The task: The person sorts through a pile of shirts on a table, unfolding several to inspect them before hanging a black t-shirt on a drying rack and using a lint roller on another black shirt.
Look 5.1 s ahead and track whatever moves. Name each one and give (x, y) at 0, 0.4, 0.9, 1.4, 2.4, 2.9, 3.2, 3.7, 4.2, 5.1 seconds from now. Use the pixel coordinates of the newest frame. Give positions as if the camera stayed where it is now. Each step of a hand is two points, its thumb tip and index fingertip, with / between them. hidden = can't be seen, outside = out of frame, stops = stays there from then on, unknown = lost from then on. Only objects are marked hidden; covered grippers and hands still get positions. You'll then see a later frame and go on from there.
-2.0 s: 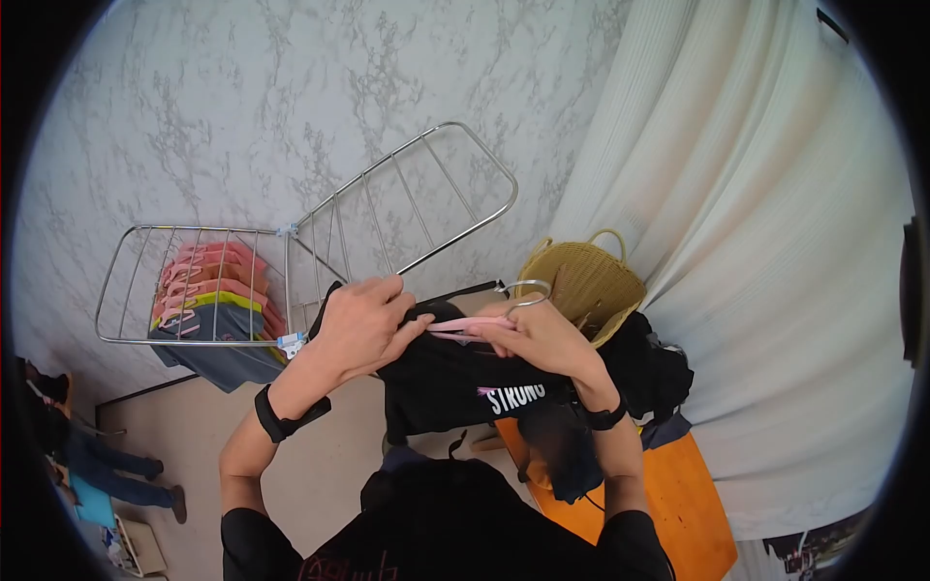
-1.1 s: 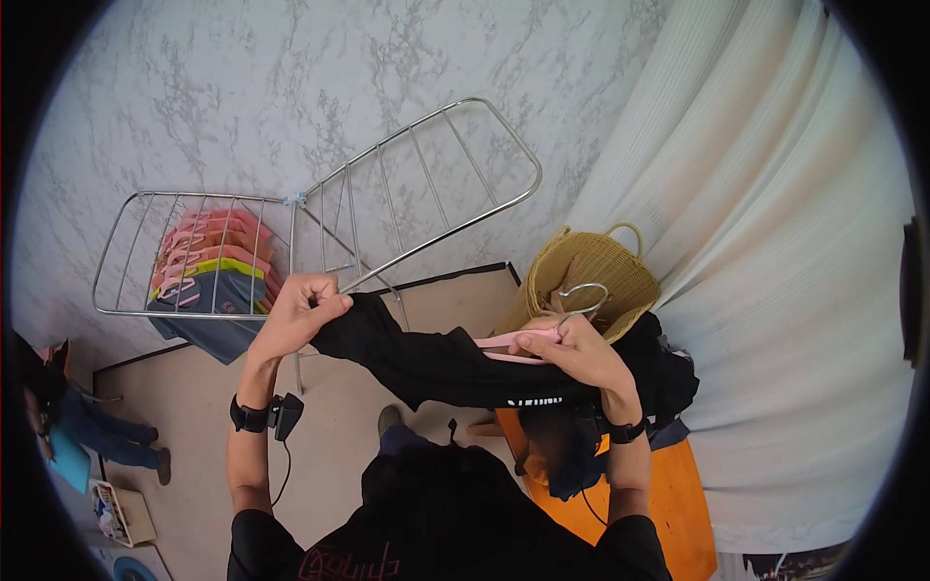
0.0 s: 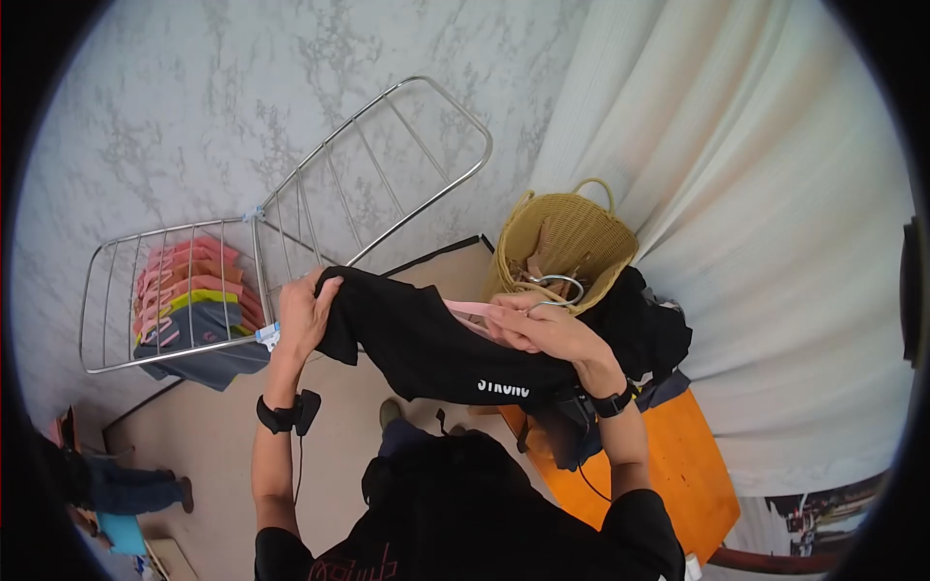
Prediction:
black printed t-shirt: (443, 353) (441, 348) (488, 282) (508, 329) (419, 461) (412, 475) (451, 492) (487, 505) (473, 506) (437, 504)
pink hanger: (491, 312) (508, 305) (529, 230) (520, 248) (491, 440) (537, 447) (553, 440) (599, 451) (580, 454) (492, 453)
left hand: (339, 281)/(328, 287) (302, 263)/(297, 266) (518, 392)/(488, 388) (475, 397)/(453, 404) (367, 447)/(358, 448) (344, 433)/(337, 431) (407, 503)/(390, 462) (394, 490)/(381, 495) (368, 471)/(359, 484) (401, 481)/(383, 485)
right hand: (496, 304)/(497, 334) (516, 301)/(521, 333) (517, 228)/(509, 248) (491, 247)/(499, 249) (469, 400)/(472, 413) (536, 409)/(531, 431) (553, 407)/(549, 415) (587, 424)/(582, 441) (585, 421)/(576, 440) (485, 435)/(475, 444)

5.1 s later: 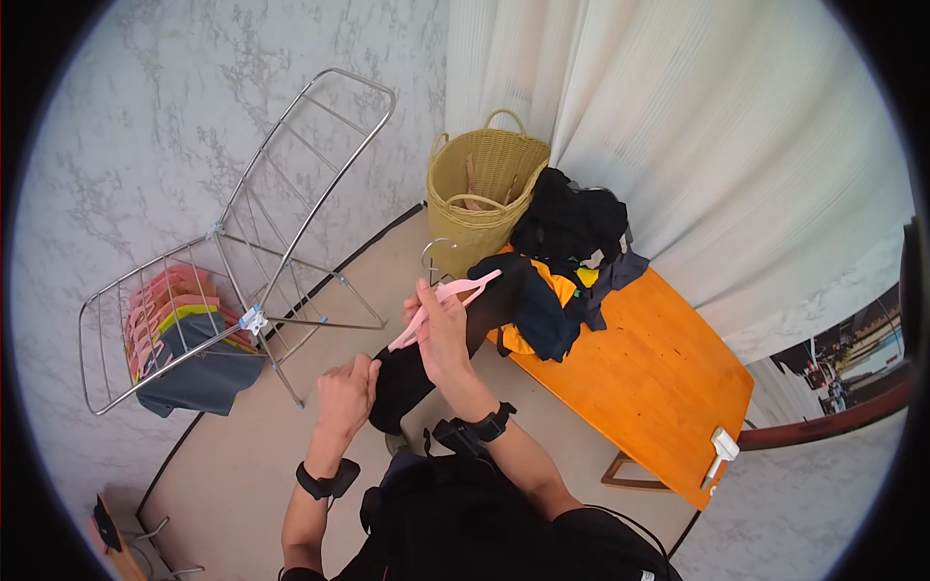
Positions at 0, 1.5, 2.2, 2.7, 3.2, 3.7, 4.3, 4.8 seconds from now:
black printed t-shirt: (414, 370) (379, 387) (301, 378) (296, 378) (319, 386) (324, 391) (347, 386) (333, 376)
pink hanger: (443, 299) (374, 324) (290, 295) (272, 321) (285, 319) (295, 329) (318, 331) (319, 313)
left hand: (379, 362)/(364, 372) (313, 354)/(299, 353) (233, 361)/(218, 381) (262, 341)/(263, 352) (291, 343)/(293, 356) (310, 360)/(312, 353) (287, 341)/(288, 358) (247, 361)/(247, 361)
right hand: (430, 281)/(426, 295) (373, 306)/(390, 333) (307, 294)/(307, 272) (300, 307)/(310, 294) (317, 305)/(312, 279) (328, 315)/(318, 287) (356, 318)/(365, 307) (354, 306)/(368, 294)

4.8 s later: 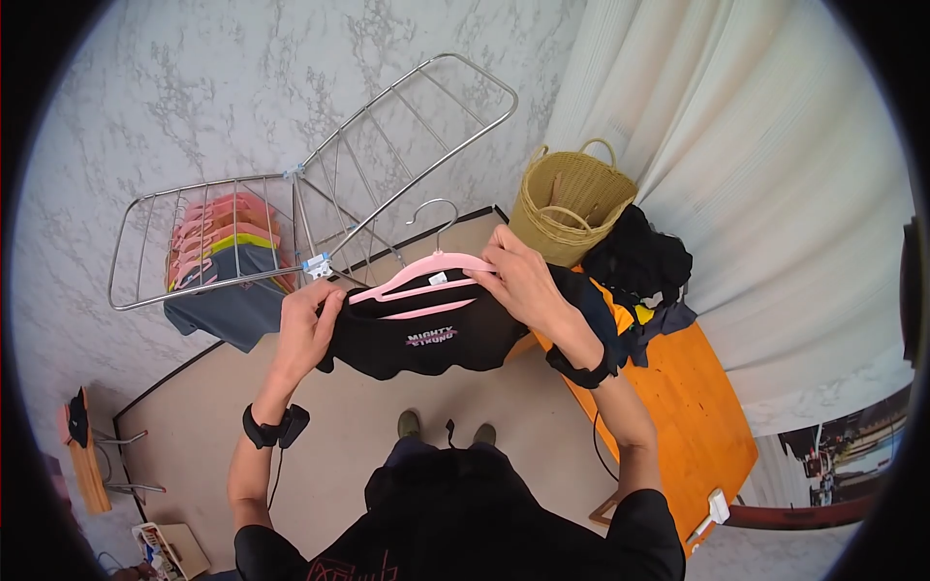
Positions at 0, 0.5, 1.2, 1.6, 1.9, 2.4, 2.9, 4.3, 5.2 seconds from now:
black printed t-shirt: (433, 334) (418, 332) (411, 338) (406, 336) (404, 339) (401, 344) (394, 333) (300, 398) (234, 428)
pink hanger: (436, 270) (439, 265) (407, 263) (408, 270) (404, 280) (409, 292) (400, 263) (298, 386) (206, 383)
left hand: (343, 296)/(340, 296) (334, 284)/(327, 290) (328, 294)/(318, 294) (325, 296)/(316, 294) (323, 298)/(311, 297) (326, 305)/(314, 301) (318, 292)/(304, 289) (233, 398)/(212, 405) (191, 407)/(188, 418)
right hand: (475, 273)/(491, 266) (468, 269)/(482, 261) (498, 274)/(497, 273) (495, 267)/(493, 272) (494, 283)/(493, 283) (492, 303)/(501, 303) (513, 268)/(516, 251) (274, 330)/(245, 318) (462, 492)/(464, 496)

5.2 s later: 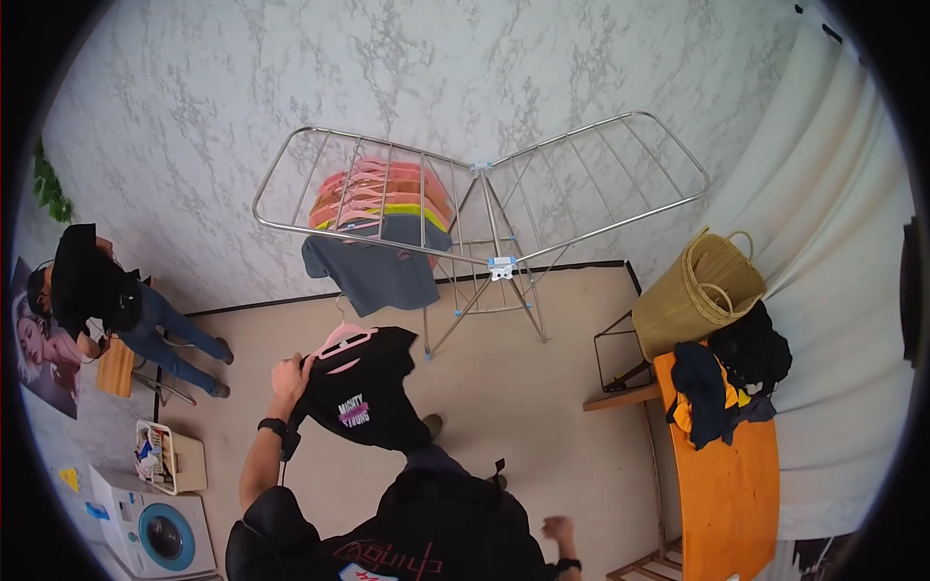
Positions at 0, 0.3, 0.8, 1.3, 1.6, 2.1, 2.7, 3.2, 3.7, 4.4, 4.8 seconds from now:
black printed t-shirt: (363, 395) (325, 335) (338, 239) (364, 251) (359, 261) (359, 246) stops
pink hanger: (344, 338) (325, 286) (333, 238) (352, 249) (357, 252) (355, 243) stops
left hand: (313, 356)/(300, 364) (294, 308)/(284, 318) (291, 252)/(282, 258) (316, 261)/(311, 262) (307, 272)/(306, 267) (313, 231)/(308, 224) (335, 219)/(333, 223) (328, 206)/(324, 203) (353, 212)/(356, 209) stops
right hand: (544, 519)/(543, 523) (488, 543)/(486, 547) (462, 417)/(464, 424) (435, 481)/(442, 487) (435, 455)/(435, 462) (423, 460)/(424, 466) (414, 464)/(416, 471) (413, 460)/(413, 468) (418, 459)/(418, 465) (415, 473)/(417, 479) (422, 465)/(419, 470)

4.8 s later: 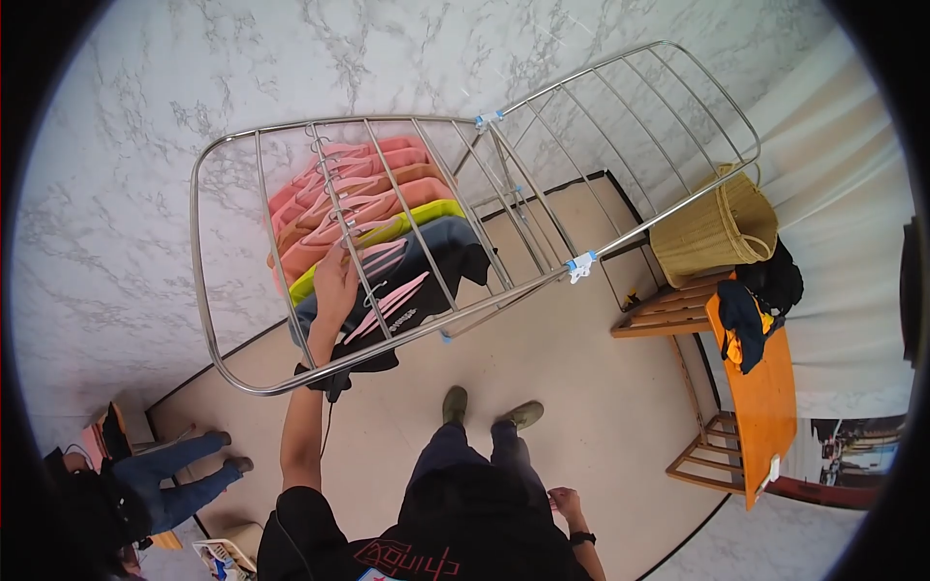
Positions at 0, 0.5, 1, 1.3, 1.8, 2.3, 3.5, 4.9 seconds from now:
navy printed t-shirt: (741, 322) (741, 322) (741, 322) (741, 322) (741, 322) (741, 322) (747, 335) (821, 412)
left hand: (356, 258)/(354, 252) (345, 350)/(338, 345) (330, 345)/(323, 344) (320, 348)/(312, 347) (329, 402)/(306, 392) (443, 435)/(432, 439) (763, 318)/(771, 310) (822, 399)/(822, 391)
right hand: (549, 490)/(546, 494) (499, 374)/(500, 363) (445, 275)/(445, 256) (454, 280)/(460, 270) (531, 424)/(537, 416) (565, 560)/(557, 564) (704, 489)/(697, 491) (845, 426)/(840, 427)

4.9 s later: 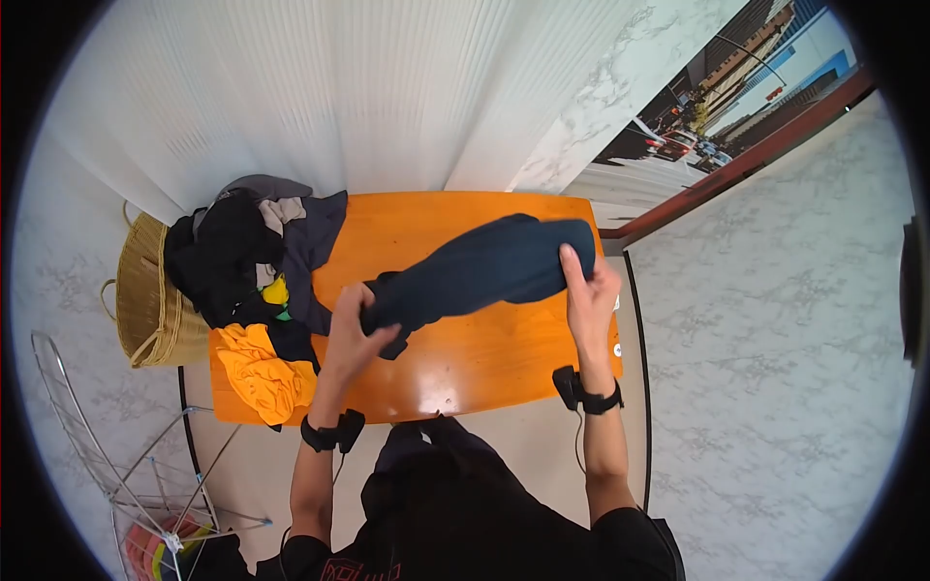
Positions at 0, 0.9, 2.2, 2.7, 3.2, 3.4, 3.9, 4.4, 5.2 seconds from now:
navy printed t-shirt: (480, 272) (450, 361) (462, 234) (524, 238) (595, 297) (547, 275) (453, 304) (464, 312) (464, 312)
left hand: (398, 322)/(373, 317) (455, 358)/(441, 351) (325, 158)/(327, 139) (341, 93)/(293, 146) (548, 362)/(511, 358) (433, 317)/(422, 321) (365, 359)/(349, 355) (422, 357)/(399, 333) (408, 339)/(379, 319)
right hand: (561, 251)/(556, 256) (494, 353)/(496, 330) (628, 182)/(619, 174) (707, 221)/(697, 204) (733, 190)/(737, 201) (594, 113)/(613, 111) (406, 281)/(401, 258) (505, 329)/(519, 301) (596, 325)/(602, 326)

